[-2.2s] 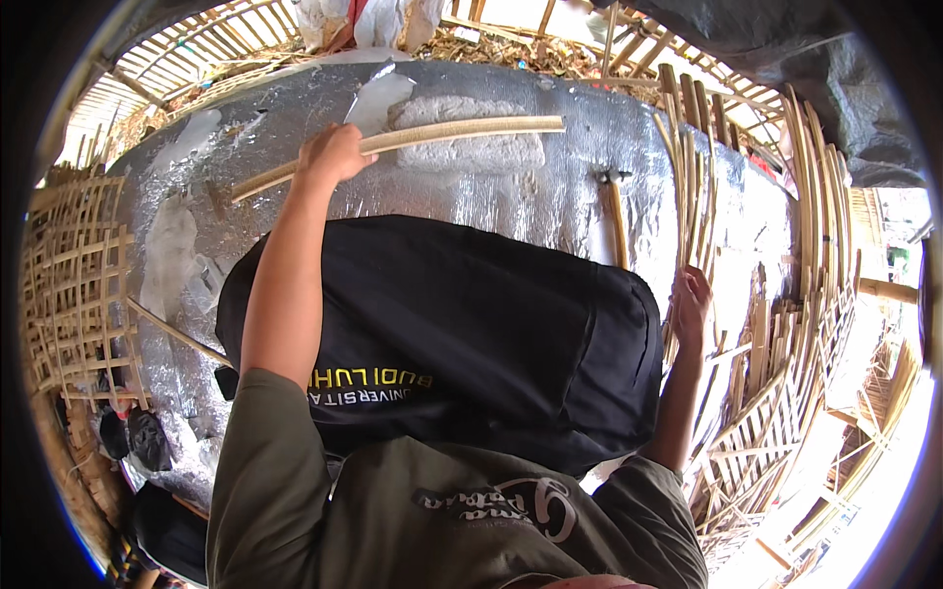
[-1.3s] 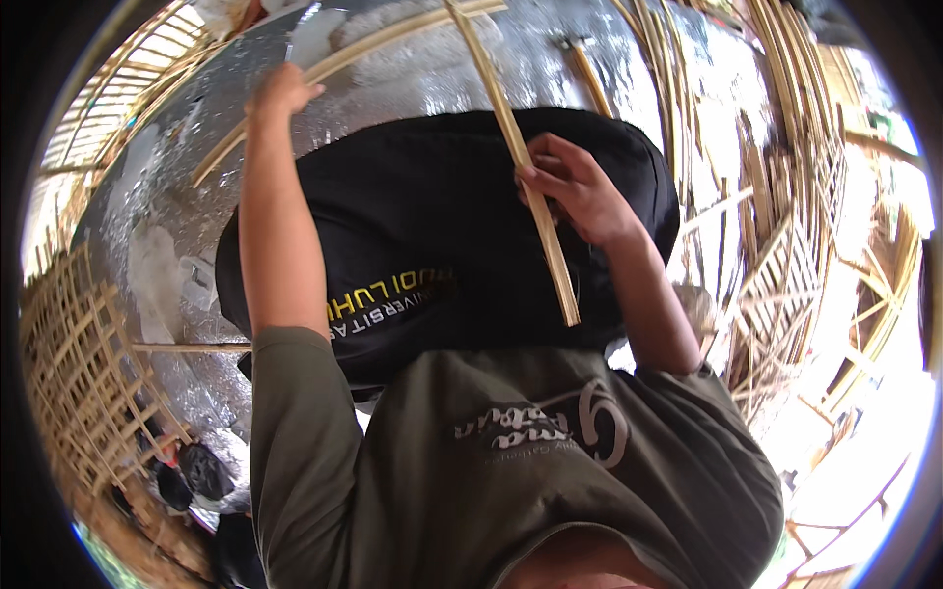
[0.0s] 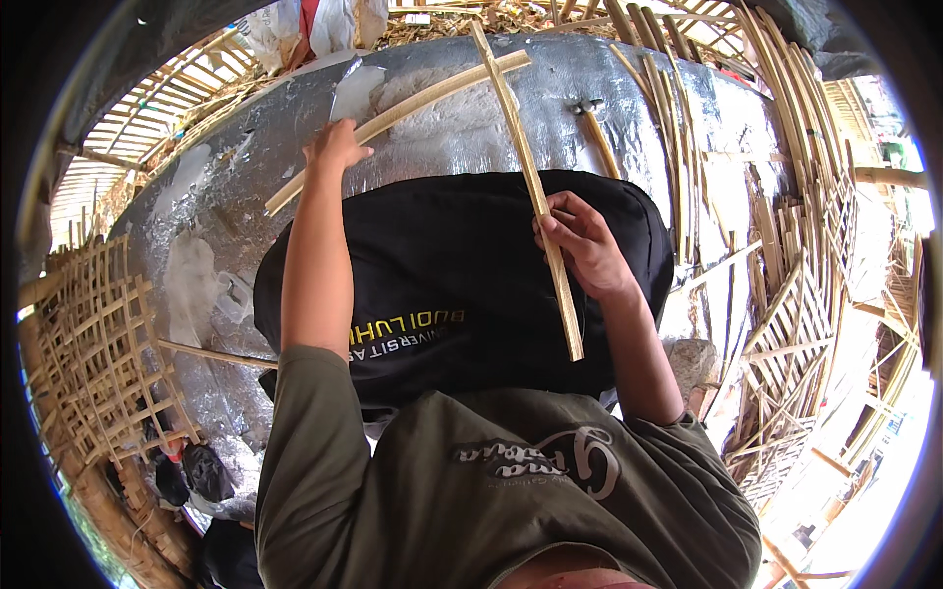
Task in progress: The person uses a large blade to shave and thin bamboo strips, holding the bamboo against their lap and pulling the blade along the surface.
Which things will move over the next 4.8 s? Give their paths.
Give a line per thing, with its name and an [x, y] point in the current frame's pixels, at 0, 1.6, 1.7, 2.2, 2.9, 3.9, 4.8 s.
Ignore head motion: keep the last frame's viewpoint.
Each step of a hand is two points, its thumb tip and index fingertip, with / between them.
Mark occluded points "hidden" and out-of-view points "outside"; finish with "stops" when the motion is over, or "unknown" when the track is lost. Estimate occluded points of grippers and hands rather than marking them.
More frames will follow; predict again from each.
thin bamboo strip: [533, 180] [519, 203] [540, 206] [492, 127] [545, 149] [493, 89] [440, 93]
machete: [729, 302] [729, 302] [729, 302] [729, 302] [736, 377] [482, 71] [423, 53]
left hand: [368, 152]/[351, 128] [431, 193]/[401, 183] [423, 202]/[390, 200] [438, 169]/[432, 200] [481, 215]/[481, 238] [460, 164]/[471, 186] [410, 181]/[410, 204]
right hand: [543, 218]/[541, 217] [658, 242]/[654, 226] [691, 232]/[694, 207] [727, 421]/[737, 424] [684, 429]/[688, 438] [593, 164]/[610, 157] [542, 92]/[546, 89]

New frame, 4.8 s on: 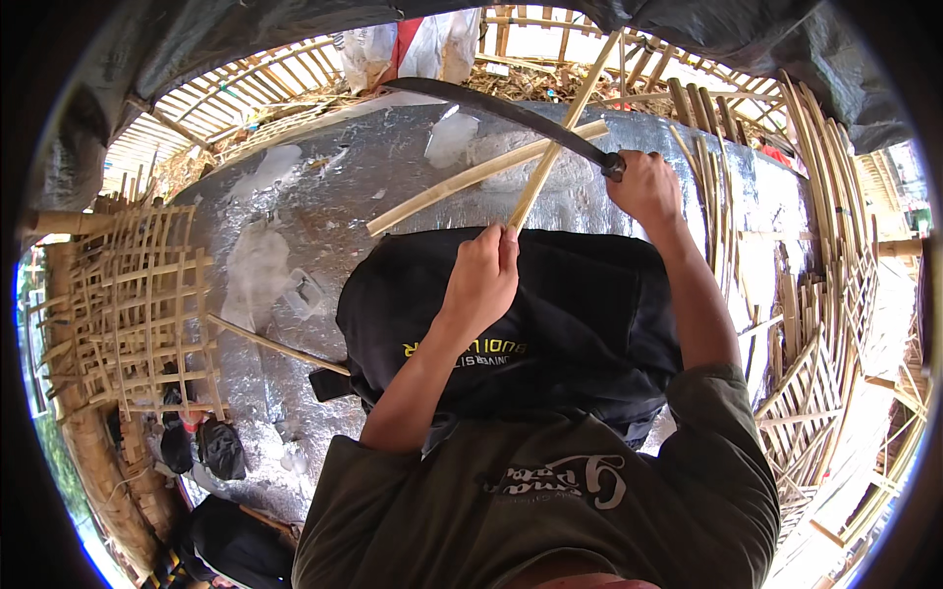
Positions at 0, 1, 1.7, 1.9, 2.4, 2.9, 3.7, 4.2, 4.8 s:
thin bamboo strip: [545, 165] [455, 126] [490, 85] [487, 97] [508, 94] [498, 95] [502, 87] [516, 87] [470, 89]
machete: [516, 115] [539, 20] [460, 84] [465, 92] [524, 43] [559, 10] [572, 17] [578, 11] [633, 13]
left hand: [513, 232]/[507, 250] [416, 216]/[428, 243] [475, 127]/[478, 146] [479, 130]/[477, 146] [490, 138]/[487, 154] [480, 140]/[489, 162] [477, 136]/[478, 151] [491, 137]/[493, 155] [451, 141]/[462, 161]
right hand: [617, 173]/[620, 170] [591, 55]/[601, 53] [551, 107]/[558, 105] [551, 108]/[557, 105] [591, 77]/[599, 72] [603, 31]/[612, 24] [607, 45]/[613, 38] [631, 38]/[639, 26] [648, 26]/[663, 21]

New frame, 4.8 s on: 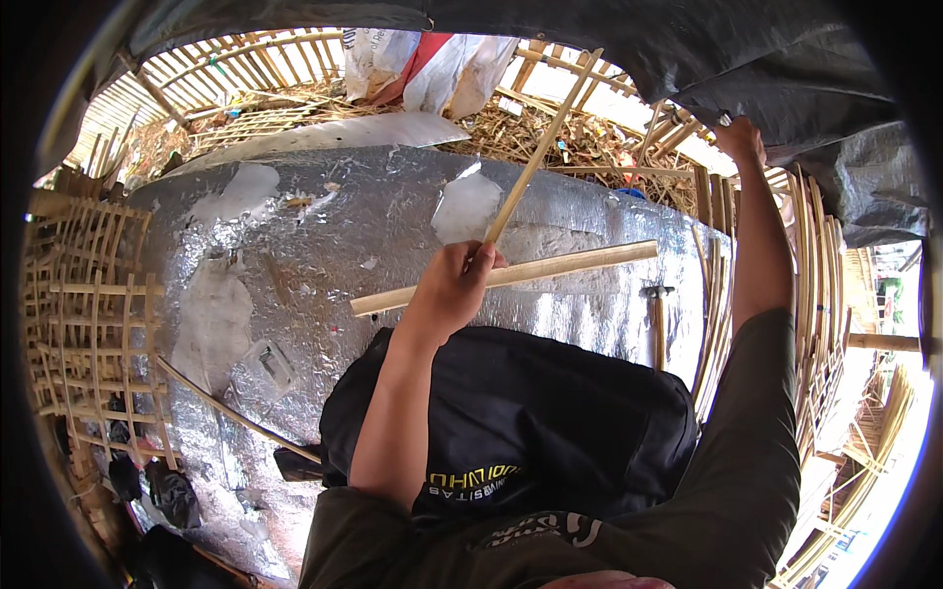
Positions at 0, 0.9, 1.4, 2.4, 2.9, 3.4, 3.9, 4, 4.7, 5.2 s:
thin bamboo strip: [528, 174] [577, 194] [556, 179] [608, 193] [593, 188] [625, 208] [638, 220] [635, 220] [574, 187] [499, 142]
machete: [693, 97] [692, 121] [651, 117] [692, 113] [685, 123] [728, 108] [772, 125] [771, 129] [804, 134] [729, 74]
left hand: [490, 243]/[494, 265] [503, 268]/[493, 278] [497, 261]/[487, 279] [521, 286]/[512, 296] [520, 275]/[509, 288] [530, 288]/[528, 299] [533, 300]/[535, 317] [530, 296]/[531, 312] [490, 277]/[488, 287] [451, 234]/[445, 243]
right hand: [716, 127]/[730, 123] [711, 159]/[726, 143] [676, 168]/[676, 166] [716, 147]/[724, 142] [698, 169]/[699, 166] [712, 160]/[722, 145] [731, 156]/[735, 158] [733, 160]/[736, 163] [763, 153]/[766, 163] [704, 86]/[714, 99]

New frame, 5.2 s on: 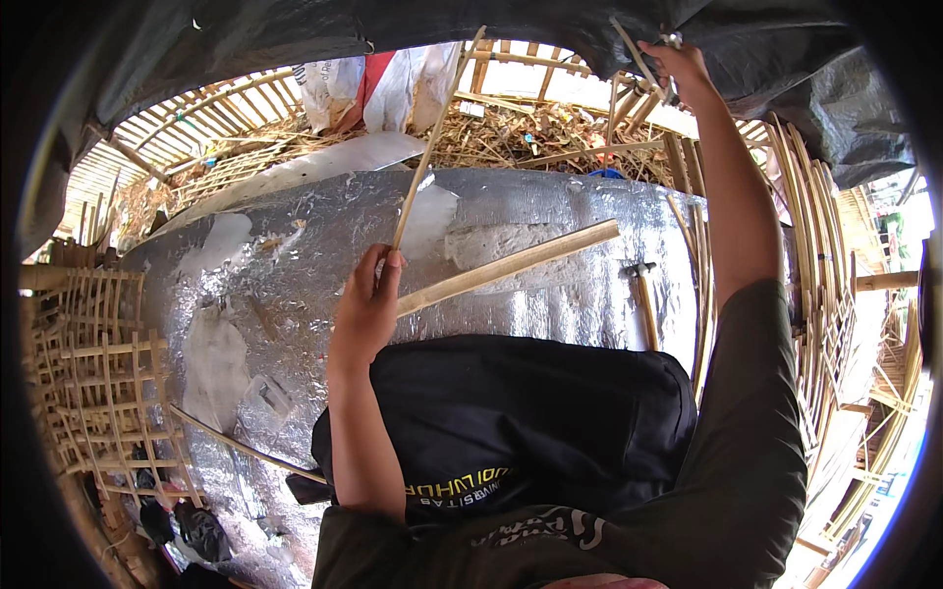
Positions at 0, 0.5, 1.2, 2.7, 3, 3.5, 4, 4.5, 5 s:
thin bamboo strip: [427, 155] [441, 171] [489, 180] [593, 211] [603, 197] [544, 192] [572, 209] [623, 234] [553, 294]
machete: [665, 27] [551, 91] [406, 202] [663, 55] [689, 77] [558, 98] [541, 95] [688, 100] [669, 143]
left hand: [396, 254]/[396, 263] [422, 256]/[420, 257] [469, 270]/[469, 271] [518, 329]/[523, 330] [517, 320]/[522, 321] [495, 303]/[487, 293] [512, 317]/[510, 306] [538, 340]/[539, 329] [499, 407]/[503, 407]
right hand: [641, 46]/[654, 56] [574, 152]/[587, 148] [563, 224]/[561, 205] [698, 108]/[703, 95] [722, 107]/[729, 100] [645, 172]/[648, 163] [656, 169]/[657, 156] [714, 150]/[719, 146] [664, 236]/[671, 235]

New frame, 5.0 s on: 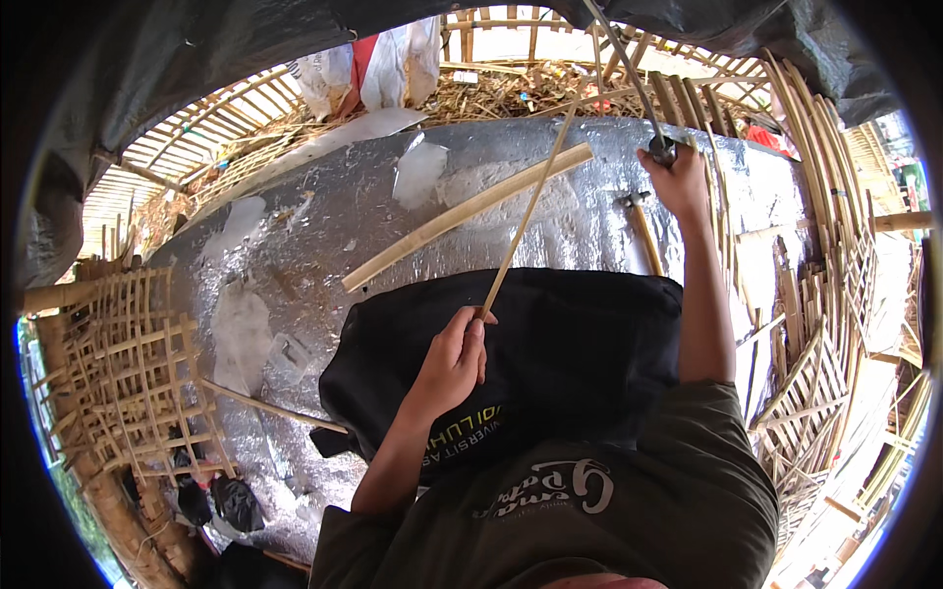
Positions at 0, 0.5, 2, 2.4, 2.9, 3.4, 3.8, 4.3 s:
thin bamboo strip: [528, 214] [513, 244] [583, 282] [596, 319] [593, 317] [555, 308] [576, 305] [581, 309]
machete: [628, 66] [469, 175] [493, 158] [627, 110] [703, 102] [683, 154] [474, 230] [515, 233]
left hand: [485, 326]/[493, 328] [497, 341]/[493, 342] [499, 436]/[491, 414] [500, 472]/[493, 450] [504, 473]/[500, 455] [492, 439]/[482, 426] [500, 443]/[499, 434] [502, 434]/[497, 420]
right hand: [639, 155]/[649, 154] [546, 237]/[558, 232] [659, 248]/[656, 224] [704, 213]/[704, 190] [728, 172]/[729, 159] [690, 220]/[692, 206] [641, 284]/[634, 266] [665, 297]/[664, 289]

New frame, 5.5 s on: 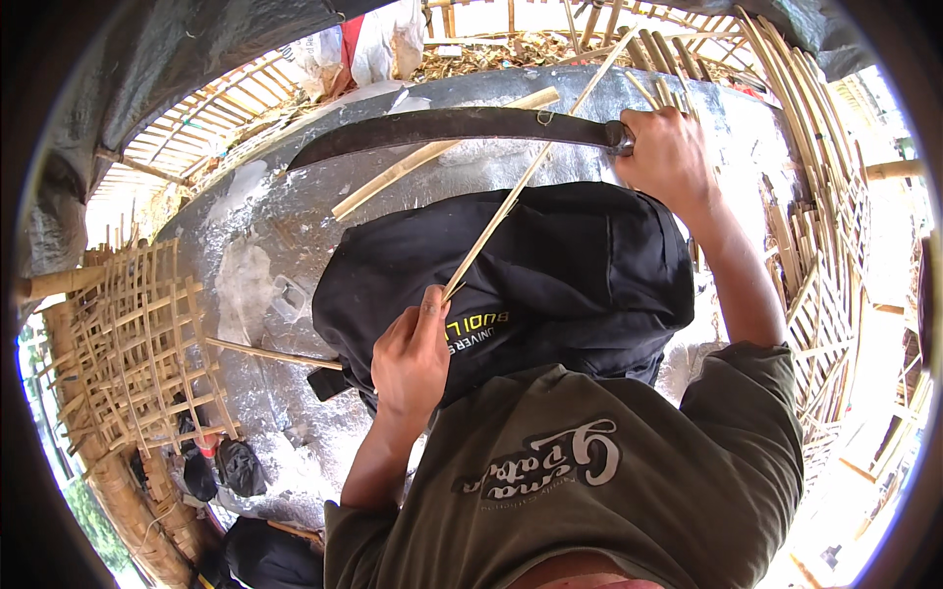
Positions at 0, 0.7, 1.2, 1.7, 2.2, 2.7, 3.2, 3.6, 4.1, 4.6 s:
thin bamboo strip: [522, 181] [448, 171] [480, 177] [500, 158] [521, 162] [527, 161] [503, 164] [491, 155] [500, 159] [489, 157]
machete: [471, 124] [651, 72] [516, 102] [397, 193] [400, 237] [423, 205] [444, 152] [488, 60] [524, 67] [453, 98]
left hand: [444, 307]/[437, 286] [388, 311]/[379, 295] [445, 290]/[438, 281] [463, 268]/[462, 264] [480, 271]/[484, 281] [488, 259]/[492, 270] [473, 250]/[475, 260] [451, 266]/[453, 275] [453, 261]/[453, 268] [447, 269]/[442, 266]
right hand: [631, 148]/[630, 133] [681, 115]/[688, 111] [598, 145]/[601, 137] [548, 220]/[550, 212] [549, 228]/[550, 219] [578, 198]/[584, 184] [605, 147]/[606, 134] [624, 98]/[622, 84] [608, 112]/[605, 105] [591, 124]/[593, 112]

